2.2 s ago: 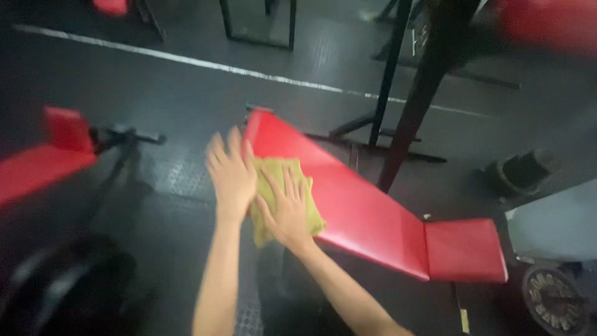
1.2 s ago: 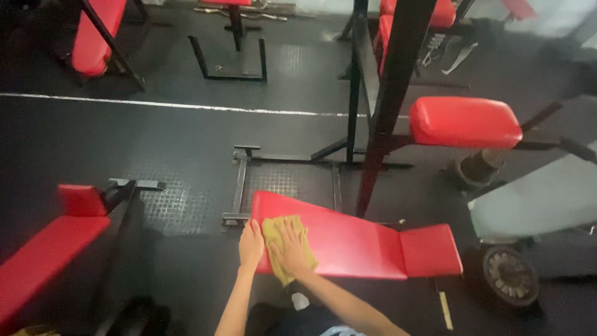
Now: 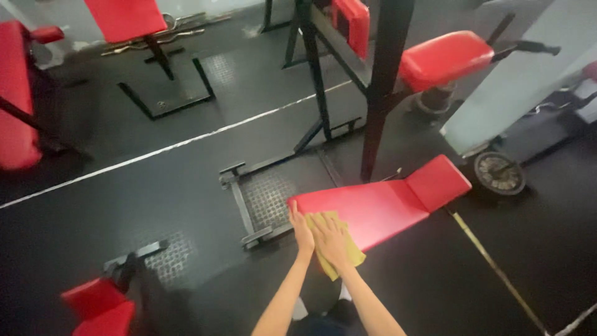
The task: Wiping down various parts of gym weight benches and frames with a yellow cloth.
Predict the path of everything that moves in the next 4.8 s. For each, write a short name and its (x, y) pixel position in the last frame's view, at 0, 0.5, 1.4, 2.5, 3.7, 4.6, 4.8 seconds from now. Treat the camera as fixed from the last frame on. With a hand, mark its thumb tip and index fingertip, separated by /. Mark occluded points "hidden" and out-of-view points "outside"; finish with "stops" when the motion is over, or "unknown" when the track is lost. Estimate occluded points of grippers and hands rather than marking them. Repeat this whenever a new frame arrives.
yellow cleaning cloth: (334, 244) (313, 200) (319, 207) (315, 202) (318, 196) (312, 189) (329, 219)
left hand: (298, 213)/(295, 201) (272, 206)/(273, 198) (280, 189)/(279, 184) (283, 222)/(280, 207) (311, 209)/(295, 193) (312, 215)/(292, 193) (299, 223)/(285, 200)
right hand: (312, 231)/(309, 217) (293, 204)/(289, 192) (295, 200)/(293, 190) (293, 199)/(288, 184) (295, 200)/(292, 187) (291, 195)/(284, 182) (306, 225)/(299, 211)

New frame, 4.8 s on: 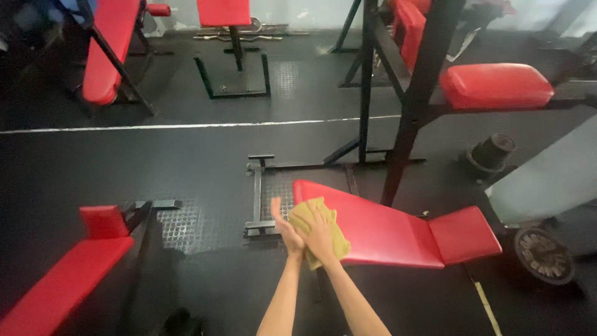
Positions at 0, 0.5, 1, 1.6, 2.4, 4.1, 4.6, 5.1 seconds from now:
yellow cleaning cloth: (319, 231) (318, 203) (327, 230) (323, 203) (372, 229) (359, 202) (323, 197) (329, 196)
left hand: (283, 222)/(279, 197) (269, 219)/(274, 196) (277, 210)/(275, 197) (300, 206)/(298, 193) (325, 215)/(302, 194) (324, 208)/(296, 199) (323, 217)/(296, 208) (327, 212)/(297, 205)
right hand: (295, 229)/(293, 213) (296, 190)/(299, 174) (304, 227)/(303, 205) (298, 194)/(302, 178) (364, 216)/(366, 208) (358, 193)/(356, 189) (295, 193)/(292, 190) (309, 190)/(312, 183)

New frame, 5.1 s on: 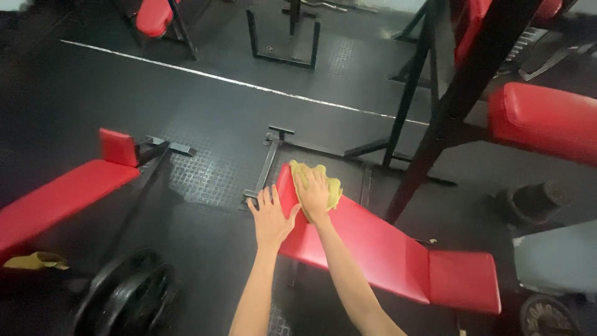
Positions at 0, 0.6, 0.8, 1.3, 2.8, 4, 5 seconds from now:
yellow cleaning cloth: (315, 188) (310, 220) (307, 192) (311, 239) (357, 195) (312, 234) (326, 187)
right hand: (296, 175)/(302, 169) (290, 206)/(290, 201) (284, 185)/(291, 172) (295, 225)/(303, 205) (332, 186)/(337, 177) (298, 220)/(301, 201) (316, 219)/(316, 197)

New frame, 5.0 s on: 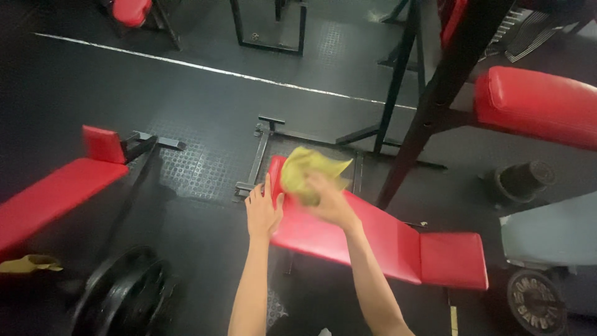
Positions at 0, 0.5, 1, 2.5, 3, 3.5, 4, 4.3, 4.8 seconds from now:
yellow cleaning cloth: (312, 174) (302, 175) (311, 196) (293, 194) (298, 162) (282, 190) (272, 156) (282, 146) (273, 179)
left hand: (284, 193)/(268, 175) (286, 196)/(271, 176) (291, 193)/(273, 174) (252, 182)/(239, 159) (244, 173)/(236, 154) (243, 165)/(234, 147) (245, 159)/(245, 149) (259, 166)/(247, 147) (256, 166)/(249, 157)
right hand: (304, 206)/(303, 184) (287, 179)/(295, 163) (298, 210)/(304, 193) (283, 199)/(284, 190) (293, 156)/(299, 149) (286, 194)/(284, 190) (257, 156)/(265, 142) (278, 140)/(289, 140) (266, 181)/(270, 168)

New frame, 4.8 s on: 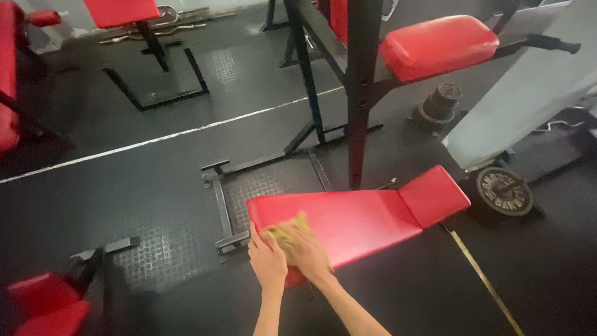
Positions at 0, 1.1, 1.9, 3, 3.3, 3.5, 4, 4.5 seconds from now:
yellow cleaning cloth: (293, 240) (324, 252) (402, 290) (456, 92) (384, 66) (375, 71) (396, 72) (453, 29)
left hand: (270, 236)/(256, 230) (273, 233)/(255, 224) (326, 273)/(331, 268) (393, 127)/(400, 116) (384, 75)/(386, 61) (381, 72)/(383, 55) (377, 64)/(367, 47) (382, 64)/(373, 47)
right hand: (288, 245)/(284, 230) (334, 253)/(331, 240) (411, 272)/(393, 274) (443, 99)/(485, 67) (363, 91)/(361, 62) (361, 83)/(352, 67) (373, 78)/(372, 63) (461, 32)/(441, 19)

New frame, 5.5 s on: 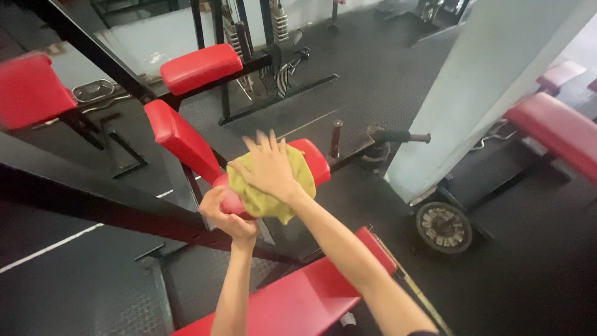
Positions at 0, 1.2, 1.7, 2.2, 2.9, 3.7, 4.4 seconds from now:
yellow cleaning cloth: (272, 182) (281, 220) (281, 216) (283, 228) (283, 219) (291, 216) (287, 213)
left hand: (232, 220)/(226, 192) (245, 254)/(243, 232) (245, 245)/(246, 225) (244, 245)/(247, 227) (248, 251)/(248, 221) stops
right hand: (232, 164)/(241, 136) (252, 246)/(244, 230) (235, 200)/(242, 201) (260, 247)/(245, 221) (261, 235)/(247, 202) (261, 251)/(258, 213) (258, 232)/(253, 214)

